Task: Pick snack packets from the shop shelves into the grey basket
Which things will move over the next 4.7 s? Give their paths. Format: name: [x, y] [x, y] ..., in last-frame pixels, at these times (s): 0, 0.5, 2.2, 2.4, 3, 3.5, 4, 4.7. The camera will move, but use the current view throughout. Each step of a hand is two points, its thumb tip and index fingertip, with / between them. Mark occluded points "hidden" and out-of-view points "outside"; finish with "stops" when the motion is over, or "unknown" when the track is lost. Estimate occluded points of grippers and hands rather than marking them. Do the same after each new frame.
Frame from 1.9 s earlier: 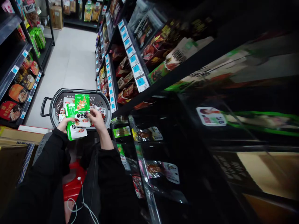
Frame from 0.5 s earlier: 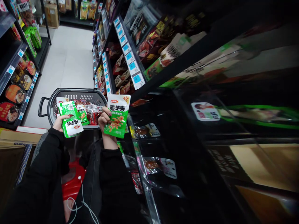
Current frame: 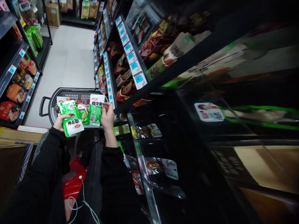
green and white snack packet: hidden [76, 120] [95, 113] [89, 115] hidden hidden hidden hidden
green and white snack packet: hidden hidden hidden hidden [76, 120] [90, 111] [107, 112] hidden
right hand: [103, 108]/[103, 104] [76, 115]/[81, 116] [100, 109]/[101, 116] [101, 108]/[99, 108] [76, 117]/[80, 117] [96, 108]/[97, 110] [101, 109]/[97, 111] [81, 113]/[82, 113]

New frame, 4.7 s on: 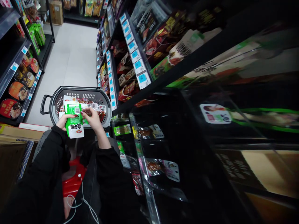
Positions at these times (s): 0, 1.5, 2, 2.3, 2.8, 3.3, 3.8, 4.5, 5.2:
stack of green and white snack packets: [73, 121] [70, 118] [69, 118] [70, 118] [72, 119] [68, 116] [68, 116] [70, 117] [72, 116]
green and white snack packet: [76, 121] [91, 112] [88, 107] [86, 111] [87, 110] [116, 112] [94, 109] hidden hidden
green and white snack packet: hidden hidden hidden hidden hidden hidden hidden [79, 115] [113, 110]
left hand: [76, 117]/[80, 109] [70, 111]/[78, 106] [69, 111]/[79, 106] [70, 112]/[79, 107] [73, 114]/[82, 108] [67, 111]/[75, 104] [68, 111]/[76, 104] [74, 113]/[78, 108] [74, 114]/[79, 108]
right hand: [82, 112]/[84, 112] [86, 115]/[88, 112] [84, 117]/[86, 114] [88, 116]/[86, 114] [88, 112]/[86, 109] [112, 108]/[105, 116] [99, 107]/[97, 110] [79, 115]/[83, 112] [106, 108]/[103, 111]

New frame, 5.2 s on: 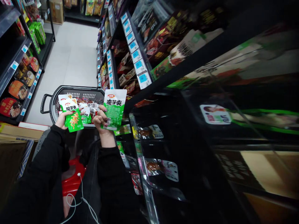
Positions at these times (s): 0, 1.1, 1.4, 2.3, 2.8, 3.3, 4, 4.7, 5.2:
stack of green and white snack packets: [72, 115] [71, 117] [72, 115] [71, 115] [69, 114] [71, 111] [70, 110] [75, 111] [83, 112]
green and white snack packet: hidden [76, 114] [87, 108] [99, 109] hidden hidden hidden hidden hidden
green and white snack packet: hidden hidden hidden hidden [77, 115] [98, 109] [93, 111] hidden hidden
left hand: [74, 113]/[79, 107] [78, 114]/[77, 108] [75, 112]/[77, 106] [74, 111]/[77, 105] [79, 114]/[78, 106] [75, 109]/[78, 105] [74, 110]/[76, 107] [76, 106]/[80, 105] [81, 114]/[80, 113]
right hand: [106, 108]/[103, 110] [77, 116]/[81, 115] [92, 107]/[91, 109] [105, 109]/[103, 110] [79, 113]/[82, 114] [98, 105]/[96, 107] [97, 107]/[96, 111] [79, 111]/[78, 112] unknown

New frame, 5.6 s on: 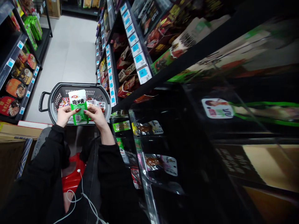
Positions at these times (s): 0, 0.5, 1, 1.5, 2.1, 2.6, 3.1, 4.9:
stack of green and white snack packets: [79, 108] [93, 108] hidden hidden hidden hidden hidden hidden
green and white snack packet: [121, 151] [121, 151] [121, 151] [115, 146] [94, 130] [81, 111] [85, 109] hidden
left hand: [79, 112]/[75, 112] [66, 103]/[70, 105] [75, 109]/[75, 108] [77, 109]/[76, 109] [82, 121]/[84, 124] [82, 115]/[79, 116] [81, 113]/[81, 113] unknown
right hand: [84, 112]/[85, 111] [102, 106]/[102, 106] [120, 145]/[121, 146] unknown

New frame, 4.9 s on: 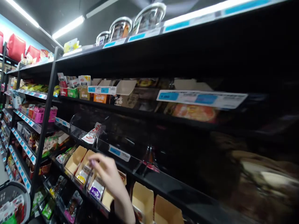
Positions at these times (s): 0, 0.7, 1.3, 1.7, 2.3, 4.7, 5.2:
bunch of green and white snack packets: [73, 83] [73, 83] [74, 84] [76, 75] [41, 91] hidden outside
right hand: [91, 161]/[86, 163] [74, 82]/[73, 81] [76, 83]/[76, 81] [78, 72]/[78, 68] [49, 86]/[54, 88] [69, 69]/[69, 70] unknown

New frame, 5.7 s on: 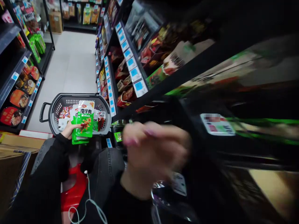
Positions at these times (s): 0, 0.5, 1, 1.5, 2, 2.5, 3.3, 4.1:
bunch of green and white snack packets: [82, 125] [84, 129] [72, 118] [67, 116] [75, 119] [77, 125] [74, 120] [76, 121]
green and white snack packet: hidden [90, 119] [117, 120] [103, 118] [91, 123] hidden hidden hidden
green and white snack packet: hidden hidden hidden hidden hidden [85, 118] [117, 117] [92, 123]
left hand: [85, 126]/[84, 117] [89, 127]/[88, 118] [75, 116]/[74, 111] [70, 113]/[69, 109] [79, 118]/[77, 112] [83, 121]/[83, 115] [76, 118]/[75, 111] [80, 120]/[77, 112]
right hand: [137, 127]/[123, 124] [94, 118]/[95, 119] [109, 117]/[110, 119] [108, 117]/[108, 116] [89, 117]/[90, 115] [89, 115]/[90, 117] [110, 114]/[107, 119] [89, 118]/[90, 117]

